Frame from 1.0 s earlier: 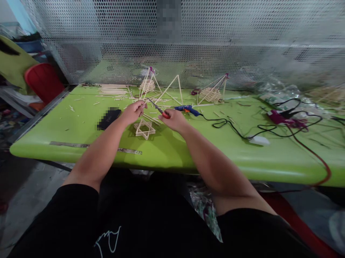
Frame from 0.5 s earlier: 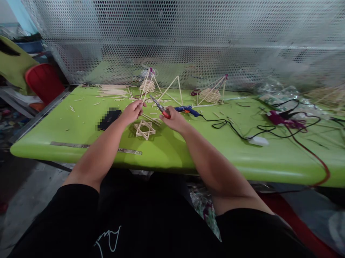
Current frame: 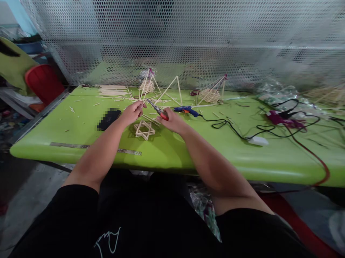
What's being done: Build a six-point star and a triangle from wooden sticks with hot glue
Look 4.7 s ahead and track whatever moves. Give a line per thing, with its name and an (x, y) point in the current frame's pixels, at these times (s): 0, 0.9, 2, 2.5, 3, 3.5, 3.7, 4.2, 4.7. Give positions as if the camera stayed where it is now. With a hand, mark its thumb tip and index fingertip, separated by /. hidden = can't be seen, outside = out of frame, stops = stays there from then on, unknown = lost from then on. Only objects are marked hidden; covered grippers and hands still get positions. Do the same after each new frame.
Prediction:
right hand: (155, 118)/(160, 116) (155, 117)/(162, 120) (155, 116)/(161, 124) (156, 117)/(161, 116) (156, 118)/(160, 117) (156, 116)/(163, 121) (156, 115)/(163, 121) (155, 118)/(159, 117) (154, 118)/(160, 116)

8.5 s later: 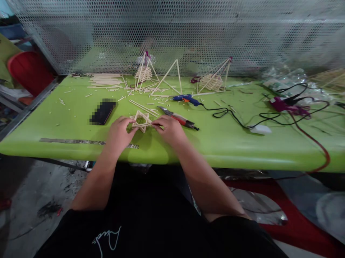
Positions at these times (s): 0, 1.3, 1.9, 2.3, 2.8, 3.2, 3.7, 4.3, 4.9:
left hand: (136, 128)/(136, 123) (133, 128)/(136, 126) (133, 128)/(136, 126) (133, 128)/(135, 126) (133, 128)/(135, 126) (132, 128)/(135, 125) (133, 127)/(135, 125) (124, 119)/(123, 114) (135, 128)/(135, 122)
right hand: (153, 125)/(149, 127) (154, 126)/(152, 125) (154, 126)/(151, 125) (154, 126)/(152, 125) (153, 126)/(151, 125) (153, 126)/(151, 125) (153, 125)/(150, 125) (150, 99)/(146, 100) (138, 106)/(139, 102)

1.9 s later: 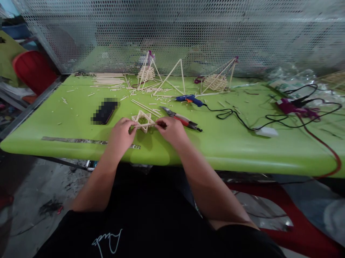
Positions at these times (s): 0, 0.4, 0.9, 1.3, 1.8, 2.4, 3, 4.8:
red-handled cutters: (181, 120) (181, 120) (181, 120) (181, 120) (181, 120) hidden hidden (185, 100)
left hand: (135, 128)/(137, 126) (135, 128)/(137, 126) (135, 128)/(137, 126) (134, 127)/(136, 125) (134, 127)/(137, 125) (126, 119)/(125, 113) (136, 128)/(137, 122) unknown
right hand: (156, 126)/(153, 125) (156, 126)/(154, 125) (155, 126)/(153, 125) (155, 126)/(153, 125) (155, 125)/(152, 125) (153, 98)/(149, 100) (140, 106)/(141, 102) (173, 106)/(173, 103)

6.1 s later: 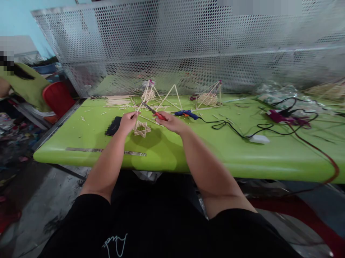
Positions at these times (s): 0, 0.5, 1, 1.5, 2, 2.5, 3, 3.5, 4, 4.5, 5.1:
left hand: (140, 115)/(138, 114) (140, 117)/(137, 115) (140, 118)/(137, 115) (139, 117)/(136, 114) (136, 111)/(134, 108) (130, 103)/(138, 107) (134, 107)/(135, 107) (136, 109)/(137, 108) (140, 114)/(139, 114) stops
right hand: (154, 120)/(152, 118) (153, 122)/(154, 119) (153, 123)/(154, 122) (153, 121)/(155, 120) (153, 119)/(155, 116) (152, 120)/(153, 118) (152, 121)/(153, 119) (152, 123)/(154, 120) (153, 124)/(155, 121) (155, 124)/(157, 123) (156, 123)/(159, 121)

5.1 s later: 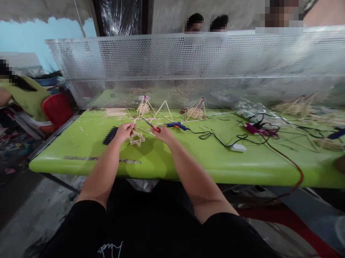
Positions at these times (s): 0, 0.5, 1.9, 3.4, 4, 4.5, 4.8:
red-handled cutters: (154, 128) (152, 129) (153, 129) (154, 129) (174, 139) (178, 143) (178, 143)
thin wooden stick: (135, 123) (136, 123) (136, 123) (134, 125) (135, 137) (144, 139) (153, 135)
left hand: (135, 126)/(135, 125) (137, 126)/(136, 125) (138, 129)/(136, 128) (137, 128)/(135, 127) (135, 138)/(136, 139) (143, 140)/(145, 140) (141, 145)/(141, 138)
right hand: (151, 133)/(153, 131) (149, 134)/(151, 132) (152, 136)/(154, 133) (153, 136)/(156, 134) (169, 140)/(174, 135) (146, 142)/(145, 141) (151, 140)/(152, 136)

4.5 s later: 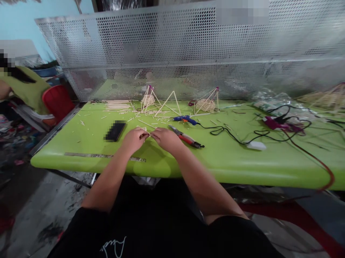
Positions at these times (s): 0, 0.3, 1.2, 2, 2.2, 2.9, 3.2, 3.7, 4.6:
red-handled cutters: (186, 138) (186, 138) (186, 138) (186, 138) (186, 138) (186, 138) (180, 136) (186, 139) (177, 171)
wooden stick star: (143, 133) (142, 134) (145, 142) stops
thin wooden stick: (148, 134) (158, 130) (145, 146) (144, 146) (144, 146) (144, 146) (144, 146) (145, 146) hidden
left hand: (147, 135)/(149, 136) (145, 141)/(145, 134) (136, 149)/(136, 146) (135, 148)/(135, 146) (135, 148)/(135, 146) (135, 148)/(135, 146) (136, 154)/(138, 150) (159, 169)/(153, 147) (163, 170)/(151, 145)
right hand: (150, 137)/(150, 137) (156, 135)/(158, 131) (154, 147)/(150, 148) (155, 146)/(153, 147) (155, 146)/(153, 147) (155, 146)/(153, 147) (173, 140)/(175, 139) (182, 140)/(191, 146) (178, 176)/(177, 183)

